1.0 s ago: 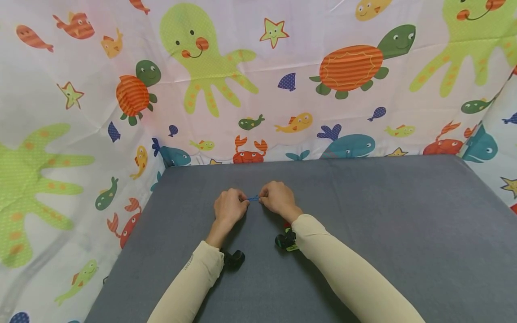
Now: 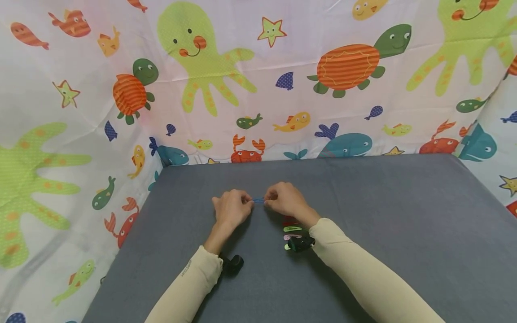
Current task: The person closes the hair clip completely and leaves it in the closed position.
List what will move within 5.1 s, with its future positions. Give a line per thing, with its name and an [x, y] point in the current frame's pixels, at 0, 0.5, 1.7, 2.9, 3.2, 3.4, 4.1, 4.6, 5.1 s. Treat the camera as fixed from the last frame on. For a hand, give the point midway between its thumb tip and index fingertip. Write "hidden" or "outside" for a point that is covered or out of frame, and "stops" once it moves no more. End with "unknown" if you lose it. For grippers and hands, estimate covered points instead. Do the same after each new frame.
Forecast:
blue snap hair clip: [258, 200] [267, 202] [283, 208] [289, 211] [291, 212] [291, 213] [291, 213] stops
left hand: [255, 201] [264, 203] [279, 210] [284, 213] [286, 214] [287, 214] [291, 213] stops
right hand: [267, 202] [276, 202] [293, 210] [296, 209] [294, 210] [294, 213] [295, 213] [295, 215] [295, 218]

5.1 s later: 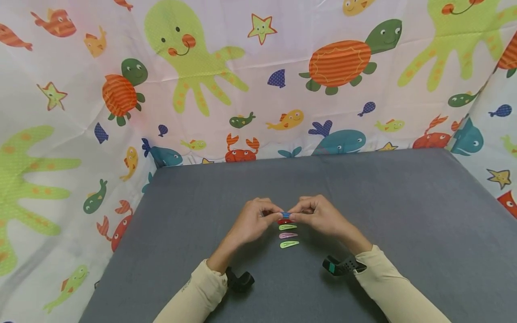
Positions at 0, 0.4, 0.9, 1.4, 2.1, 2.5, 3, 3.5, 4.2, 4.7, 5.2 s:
blue snap hair clip: [286, 215] [287, 214] [287, 208] [285, 210] [283, 207] [281, 206] [282, 206] stops
left hand: [286, 215] [286, 213] [288, 209] [286, 211] [281, 208] stops
right hand: [289, 216] [290, 215] [291, 210] [289, 211] [291, 208] [289, 206] [291, 205] [291, 206] [292, 207] [294, 206] [298, 204]

